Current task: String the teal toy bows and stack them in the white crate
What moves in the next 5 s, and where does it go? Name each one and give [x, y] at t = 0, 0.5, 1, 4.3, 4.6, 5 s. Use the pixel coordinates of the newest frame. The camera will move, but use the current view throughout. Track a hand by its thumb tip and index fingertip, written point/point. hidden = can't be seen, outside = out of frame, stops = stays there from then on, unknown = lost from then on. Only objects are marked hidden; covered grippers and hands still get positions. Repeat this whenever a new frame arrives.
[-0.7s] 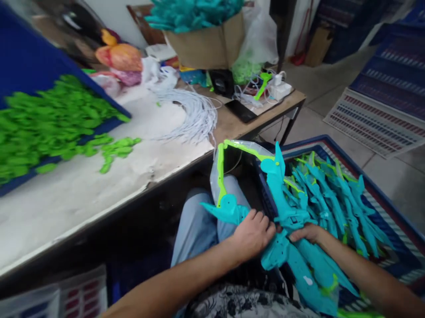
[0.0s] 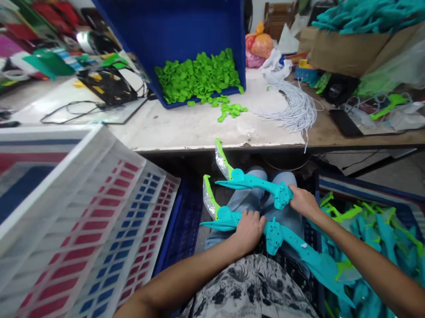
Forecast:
teal toy bow with green tips: [282, 194] [276, 192] [288, 157] [252, 199] stops
teal toy bow with green tips: [273, 235] [270, 232] [272, 171] [249, 212] stops
left hand: [261, 223]/[261, 223] [255, 220]/[257, 219] [252, 139]/[240, 117] unknown
right hand: [290, 196]/[287, 194] [273, 198]/[273, 193] [281, 170]/[282, 154] unknown

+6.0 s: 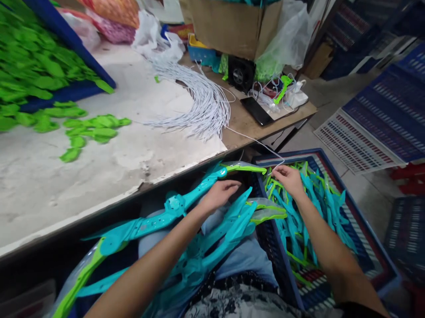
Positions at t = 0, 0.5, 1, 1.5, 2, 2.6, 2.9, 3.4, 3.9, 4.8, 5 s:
teal toy bow with green tips: [174, 207] [174, 206] [174, 206] [175, 205] [178, 202] [173, 204] [179, 201] [180, 203] [146, 228] [138, 251] [114, 267]
white string: [256, 140] [261, 136] [262, 137] [261, 137] [166, 210] [164, 252] [132, 255] [141, 243] [141, 249] [152, 259] [108, 297]
left hand: [238, 186]/[242, 185] [254, 177]/[257, 177] [262, 178]/[264, 178] [264, 179]/[262, 181] outside [89, 268]/[116, 261] outside outside outside outside outside
right hand: [272, 169]/[273, 172] [267, 171]/[267, 173] [268, 170]/[267, 171] [264, 176]/[264, 173] [267, 180]/[271, 166] [156, 223]/[137, 217] [171, 211]/[146, 214] [172, 212]/[150, 215] [141, 231]/[127, 227] outside outside

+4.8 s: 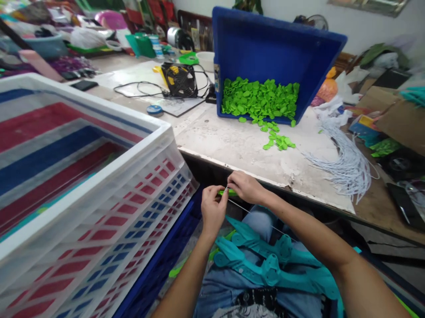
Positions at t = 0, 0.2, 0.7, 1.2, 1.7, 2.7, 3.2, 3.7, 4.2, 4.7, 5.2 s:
teal toy bow with green tips: [292, 225] [287, 223] [252, 206] [298, 231] [310, 232] [310, 226] [298, 220] [287, 214] stops
white string: [289, 236] [267, 231] [280, 231] [294, 232] [309, 234] [307, 241] [282, 250] [282, 250] [275, 244] [278, 243] [287, 243]
small green plastic cap: hidden hidden hidden hidden hidden hidden hidden [286, 141] [302, 180] [297, 204] [288, 214]
left hand: [225, 190]/[225, 189] [227, 194]/[229, 192] [216, 180]/[217, 182] [224, 184]/[222, 185] [228, 180]/[224, 183] [231, 184]/[231, 184] [288, 215]/[287, 207] [290, 223]/[283, 202] [286, 220]/[285, 203] [288, 211]/[288, 212] [294, 209]/[291, 212]
right hand: [228, 182]/[228, 185] [245, 147]/[245, 152] [226, 189]/[226, 188] [223, 182]/[220, 184] [228, 182]/[220, 180] [259, 198]/[256, 200] [293, 229]/[295, 220] [284, 147]/[281, 143] [300, 184]/[302, 178] [298, 208]/[295, 203] [286, 219]/[284, 215]

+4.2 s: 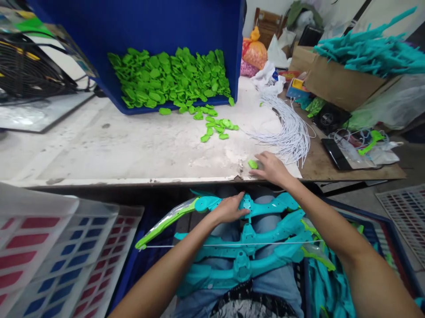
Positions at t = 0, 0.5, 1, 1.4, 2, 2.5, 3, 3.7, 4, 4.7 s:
teal toy bow with green tips: [248, 207] [247, 208] [246, 209] [248, 210] [250, 211] [247, 215] [251, 216] stops
white string: [239, 245] [240, 246] [245, 245] [245, 245] [245, 245] [241, 195] [247, 188] [242, 186] [242, 186] [238, 186]
small green plastic cap: [252, 164] [251, 194] [247, 205] [247, 208] hidden hidden hidden hidden hidden hidden
small green plastic cap: [224, 136] [224, 136] [224, 136] [224, 136] [224, 136] [244, 155] [256, 157] [253, 219] [249, 219] [250, 216]
left hand: [247, 211]/[245, 193] [247, 202]/[248, 202] [251, 199]/[251, 201] [254, 202]/[249, 198] [240, 216]/[254, 202] [247, 218]/[244, 213] [236, 188]/[236, 188] [248, 210]/[249, 207] [250, 210]/[250, 207] [253, 218]/[249, 207]
right hand: [252, 170]/[252, 162] [252, 198]/[249, 193] [247, 211]/[244, 207] [246, 210]/[248, 191] [232, 145]/[227, 140] [243, 156]/[242, 153] [256, 158]/[255, 154] [257, 224]/[251, 218] [255, 226]/[249, 220] [249, 220]/[252, 202]

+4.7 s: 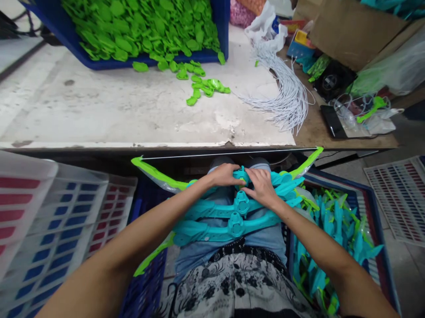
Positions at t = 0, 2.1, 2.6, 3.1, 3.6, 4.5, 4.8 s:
teal toy bow with green tips: [242, 178] outside hidden hidden hidden hidden hidden
teal toy bow with green tips: [241, 204] hidden [239, 197] [232, 181] [241, 174] [242, 174] [245, 168]
white string: [229, 154] outside hidden hidden hidden hidden hidden
small green plastic cap: hidden hidden hidden hidden [206, 96] [236, 129] [247, 149]
left hand: [245, 183]/[241, 174] outside unknown

